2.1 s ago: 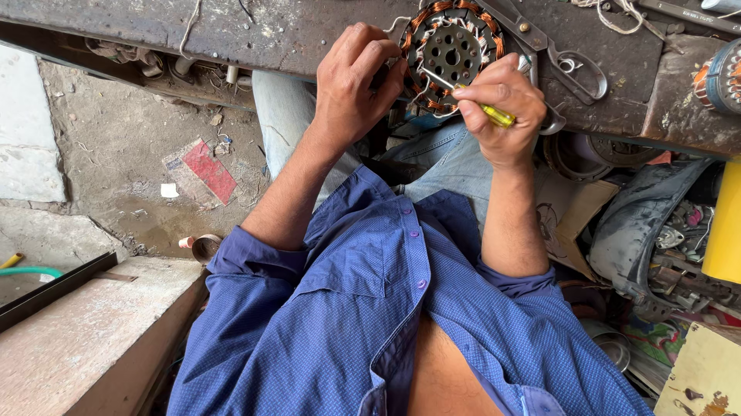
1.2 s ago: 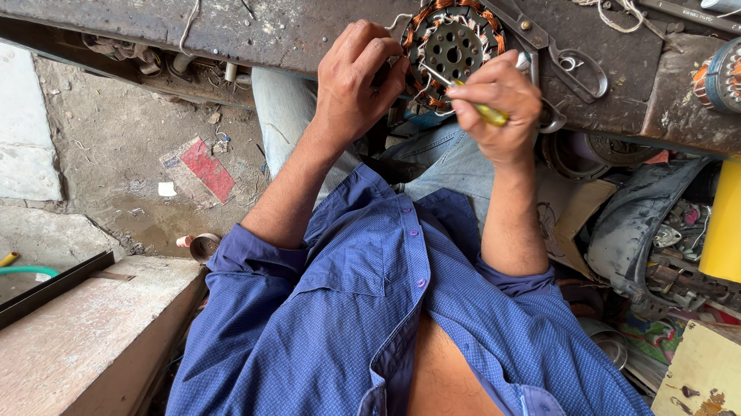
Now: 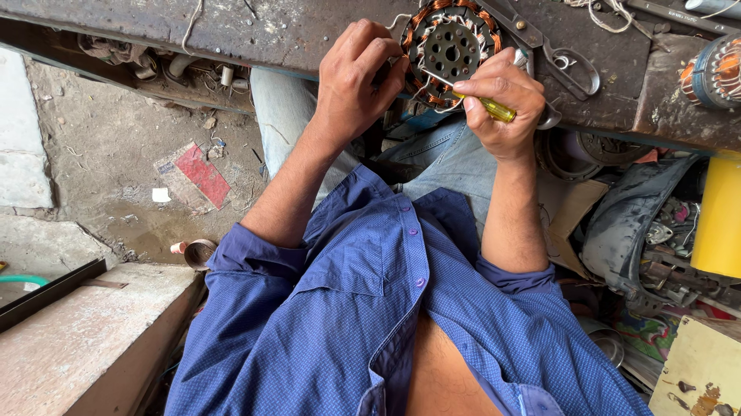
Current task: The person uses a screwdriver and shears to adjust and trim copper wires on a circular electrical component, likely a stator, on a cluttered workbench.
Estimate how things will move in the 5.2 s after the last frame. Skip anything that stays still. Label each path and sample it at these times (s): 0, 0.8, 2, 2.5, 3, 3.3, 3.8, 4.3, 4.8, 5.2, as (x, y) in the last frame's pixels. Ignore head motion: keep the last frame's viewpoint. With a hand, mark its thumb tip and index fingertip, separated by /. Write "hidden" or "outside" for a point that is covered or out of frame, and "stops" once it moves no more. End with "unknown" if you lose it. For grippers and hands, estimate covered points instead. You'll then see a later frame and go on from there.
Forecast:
yellow-handled screwdriver: (471, 97) (450, 107) (476, 173) (526, 117) (514, 67) (509, 63) (498, 62) (484, 55) (474, 51) (476, 47)
left hand: (405, 61)/(395, 54) (418, 71)/(426, 47) (412, 65)/(409, 58) (413, 77)/(409, 65) (414, 67)/(412, 61) (412, 75)/(414, 57) (416, 54)/(409, 37) (415, 54)/(410, 45) (413, 63)/(409, 56) (424, 60)/(433, 35)
right hand: (465, 94)/(459, 89) (442, 113)/(438, 98) (469, 175)/(478, 162) (515, 146)/(525, 107) (501, 59)/(506, 38) (482, 69)/(505, 47) (469, 73)/(492, 50) (450, 88)/(474, 48) (450, 88)/(468, 56) (448, 89)/(468, 54)

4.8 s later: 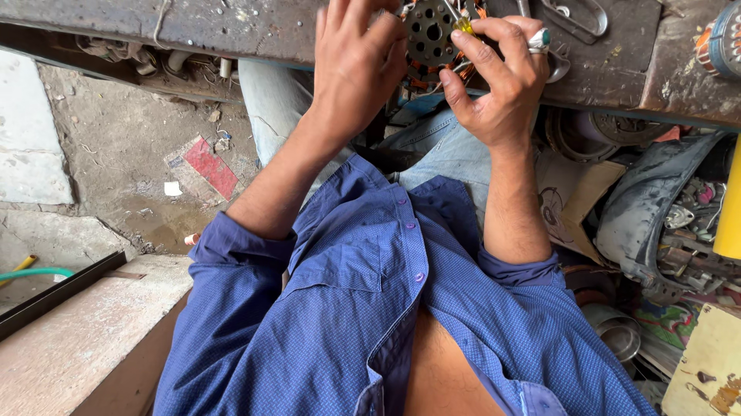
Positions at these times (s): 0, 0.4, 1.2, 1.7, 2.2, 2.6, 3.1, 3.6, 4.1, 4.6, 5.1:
yellow-handled screwdriver: (463, 28) (465, 23) (466, 24) (467, 24) (464, 21) (467, 24) (465, 29) (484, 47) (423, 59) (437, 34) (437, 34)
round stator with copper windings and perforated core: (433, 32) (436, 32) (434, 33) (435, 31) (432, 29) (435, 30) (433, 29) (426, 17) (423, 16) (424, 14) (428, 7)
left hand: (401, 44)/(396, 36) (410, 39)/(418, 12) (412, 55)/(417, 14) (408, 72)/(393, 34) (400, 40)/(392, 36) (413, 31)/(416, 4) (391, 32)/(390, 18) (390, 22)/(385, 13) (382, 9)/(377, 14) outside (397, 3)/outside
right hand: (439, 69)/(458, 34) (437, 69)/(457, 31) (435, 70)/(456, 29) (436, 72)/(458, 29) (437, 71)/(457, 27) (436, 72)/(458, 29) (439, 70)/(458, 35) (468, 54)/(476, 20) (408, 64)/(409, 35) (425, 33)/(433, 15) (426, 34)/(434, 32)

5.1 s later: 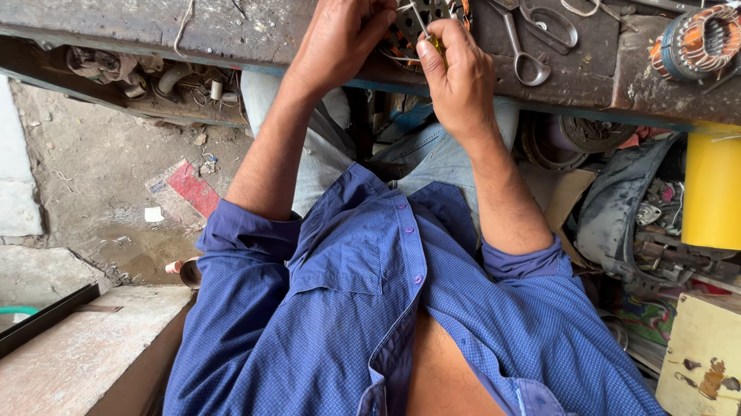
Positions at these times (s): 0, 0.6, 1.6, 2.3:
yellow-handled screwdriver: (431, 40) (426, 56) (434, 54) (420, 61)
left hand: (393, 13)/(384, 6) (396, 15)/(391, 6) (374, 5)/(364, 10) (384, 10)/(372, 5)
right hand: (422, 40)/(428, 38) (415, 59)/(420, 44) (422, 50)/(424, 33) (411, 51)/(419, 39)

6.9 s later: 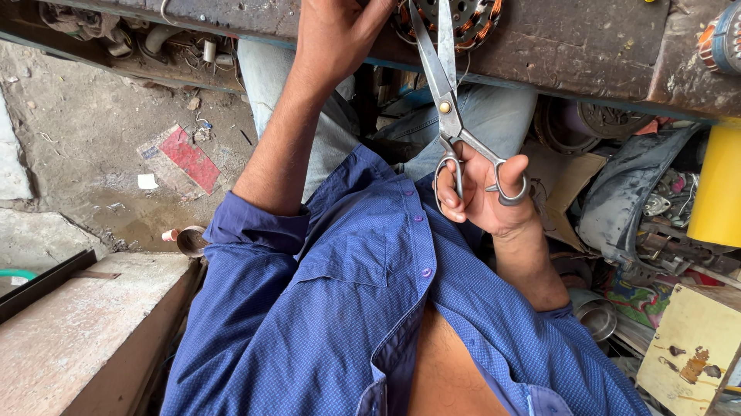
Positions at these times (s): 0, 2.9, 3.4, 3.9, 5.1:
large metal shears: (448, 118) (428, 92) (451, 121) (585, 36) outside
round stator with copper windings and perforated core: (447, 9) (447, 9) (447, 9) outside outside
right hand: (534, 160)/(448, 165) (478, 136)/(428, 140) (498, 173)/(445, 153) (557, 76)/(583, 66) (596, 29)/(618, 20)

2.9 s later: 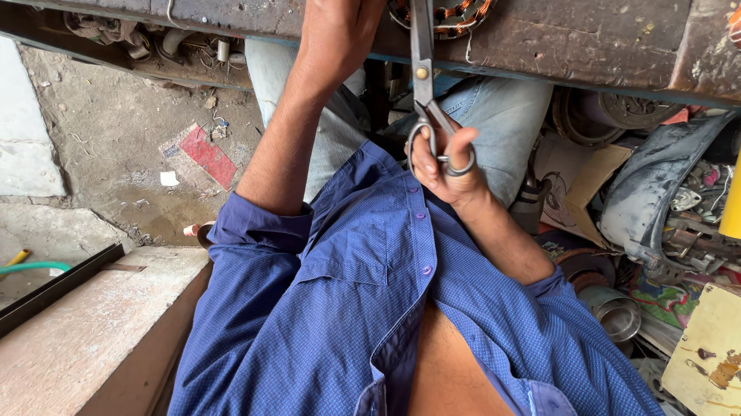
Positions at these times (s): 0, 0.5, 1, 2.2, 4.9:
large metal shears: (423, 88) (446, 117) (587, 22) outside outside
round stator with copper windings and perforated core: (442, 7) (442, 7) outside outside outside
right hand: (474, 132)/(425, 138) (494, 170)/(443, 150) (557, 66)/(584, 55) (595, 15)/(619, 4) outside/(587, 14)

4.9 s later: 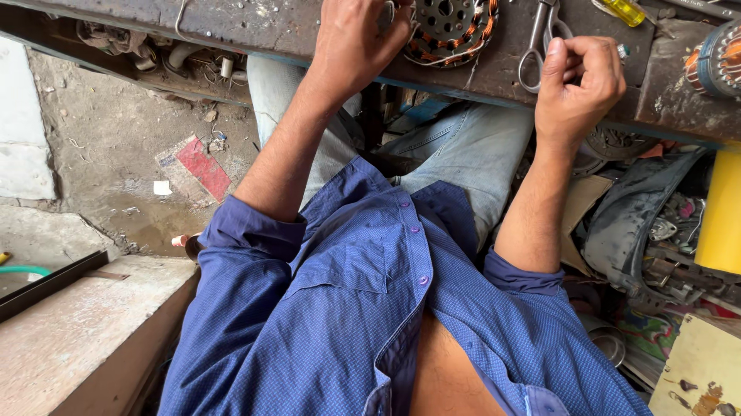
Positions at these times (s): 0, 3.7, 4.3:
right hand: (554, 37)/(562, 52) (559, 32)/(568, 50) (545, 67)/(572, 48)

